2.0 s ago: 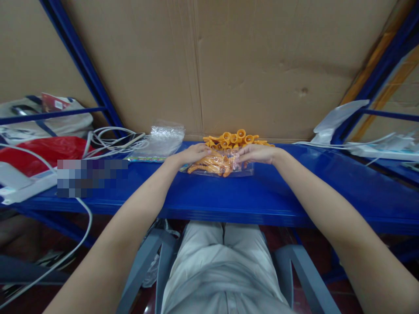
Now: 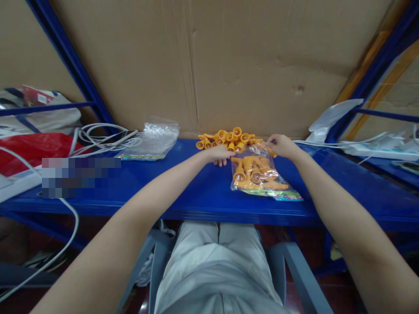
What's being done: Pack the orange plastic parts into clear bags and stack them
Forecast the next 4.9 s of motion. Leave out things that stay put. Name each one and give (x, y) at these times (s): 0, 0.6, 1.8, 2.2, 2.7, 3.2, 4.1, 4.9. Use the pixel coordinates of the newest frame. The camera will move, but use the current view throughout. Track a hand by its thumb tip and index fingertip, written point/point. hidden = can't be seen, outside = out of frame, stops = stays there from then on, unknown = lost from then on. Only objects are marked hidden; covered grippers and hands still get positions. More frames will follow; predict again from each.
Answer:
clear bag full of orange parts: (259, 174) (261, 175) (245, 171) (245, 173) (241, 171) (239, 172) (238, 172) (238, 175)
left hand: (236, 156)/(231, 161) (234, 156)/(232, 160) (227, 150)/(228, 148) (226, 154)/(228, 150) (221, 154)/(224, 151) (219, 155)/(221, 152) (222, 150)/(221, 152) (228, 154)/(233, 147)
right hand: (267, 144)/(266, 146) (257, 154)/(263, 157) (262, 151)/(262, 150) (256, 153)/(255, 150) (256, 155)/(257, 152) (254, 156)/(257, 156) (254, 153)/(257, 158) (249, 154)/(253, 158)

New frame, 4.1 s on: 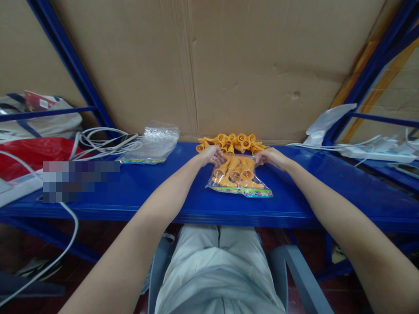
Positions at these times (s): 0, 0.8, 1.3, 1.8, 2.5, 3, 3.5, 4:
clear bag full of orange parts: (238, 175) (238, 178) (241, 181) (238, 179) (311, 138) (319, 155) (321, 155) (324, 153)
left hand: (222, 153)/(221, 155) (228, 158)/(233, 151) (233, 157)/(239, 151) (231, 155)/(235, 149) (221, 152)/(222, 143) (223, 155)/(224, 146) (223, 155)/(225, 147) (222, 156)/(226, 149)
right hand: (253, 156)/(257, 161) (249, 158)/(253, 161) (244, 160)/(245, 163) (239, 163)/(242, 160) (317, 133)/(314, 131) (336, 151)/(358, 154) (303, 154)/(331, 151) (315, 149)/(341, 155)

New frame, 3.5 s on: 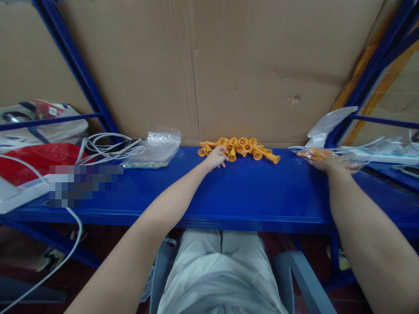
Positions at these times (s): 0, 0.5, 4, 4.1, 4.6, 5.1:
clear bag full of orange parts: (324, 158) (326, 156) (335, 160) stops
clear bag with colorful header: (156, 149) (156, 149) (154, 148) (154, 147) (162, 126) (211, 151)
left hand: (224, 159)/(227, 151) (224, 160)/(228, 152) (169, 158)/(166, 158) (170, 157)/(167, 157) (172, 135)/(173, 127) (203, 166)/(205, 168)
right hand: (306, 157)/(334, 153) (318, 152)/(344, 157) unknown

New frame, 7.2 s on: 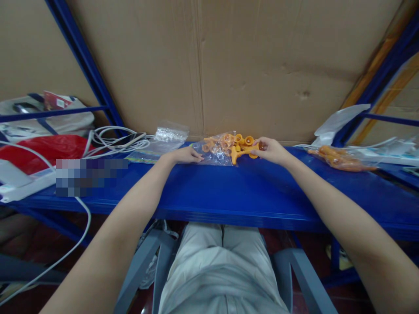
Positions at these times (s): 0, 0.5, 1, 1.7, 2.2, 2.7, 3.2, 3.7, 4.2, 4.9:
clear bag with colorful header: (213, 151) (211, 153) (213, 154) (211, 155) (211, 157) (212, 160) (216, 154) (218, 154) (221, 158) (218, 160)
orange plastic horn-shaped part: (246, 151) (238, 154) (235, 154) (231, 156) (227, 156) (221, 155) (216, 154) (223, 151) (213, 161) (205, 162)
left hand: (201, 162)/(204, 161) (201, 162)/(204, 162) (206, 157)/(210, 156) (218, 154)/(226, 151) (223, 152)/(233, 148) (228, 153)/(234, 152) (202, 131)/(201, 120) (201, 154)/(198, 156) (198, 154)/(197, 155) (206, 152)/(201, 155)
right hand: (247, 153)/(252, 147) (242, 154)/(246, 149) (238, 154)/(242, 150) (235, 155)/(239, 153) (230, 156)/(230, 154) unknown

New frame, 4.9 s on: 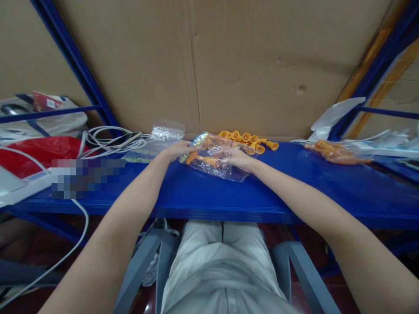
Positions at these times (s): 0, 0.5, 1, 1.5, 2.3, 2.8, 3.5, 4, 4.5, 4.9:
clear bag with colorful header: (215, 158) (213, 158) (209, 155) (207, 155) (208, 155) (206, 156) (209, 159) (212, 160) (214, 163) (214, 164)
orange plastic horn-shaped part: (202, 160) (200, 161) (196, 159) (192, 159) (193, 159) (192, 159) (195, 161) (199, 165) (204, 165) (205, 167)
orange plastic horn-shaped part: (268, 144) (268, 144) (268, 144) (266, 143) (261, 128) (235, 150) (226, 157) (219, 155) (214, 156) (211, 158)
left hand: (203, 150)/(198, 153) (200, 152)/(198, 153) (191, 151)/(192, 150) (186, 151)/(188, 148) (186, 151)/(187, 147) (184, 151)/(186, 147) (190, 153)/(190, 152) (197, 157)/(195, 155) (199, 156)/(198, 157) (199, 159)/(201, 158)
right hand: (217, 163)/(211, 156) (216, 163)/(212, 160) (245, 132)/(238, 131) (253, 144)/(255, 134) (267, 129)/(265, 124) (238, 136)/(241, 133) (228, 158)/(231, 159) (223, 157)/(225, 160) (222, 161)/(219, 160) (219, 162)/(215, 161)

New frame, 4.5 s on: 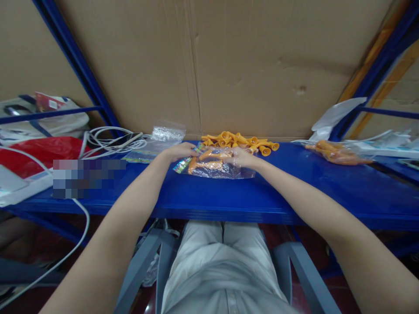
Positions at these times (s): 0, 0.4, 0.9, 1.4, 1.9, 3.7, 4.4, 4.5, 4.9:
left hand: (199, 157)/(199, 157) (199, 159)/(201, 158) (202, 156)/(202, 157) (207, 157)/(207, 157) (197, 156)/(194, 148) unknown
right hand: (223, 161)/(219, 161) (219, 163)/(216, 161) (218, 159)/(211, 153) (218, 159)/(212, 152) (221, 161)/(217, 153) (214, 168)/(209, 168) (221, 163)/(215, 162) (225, 159)/(218, 159) (262, 143)/(260, 138)

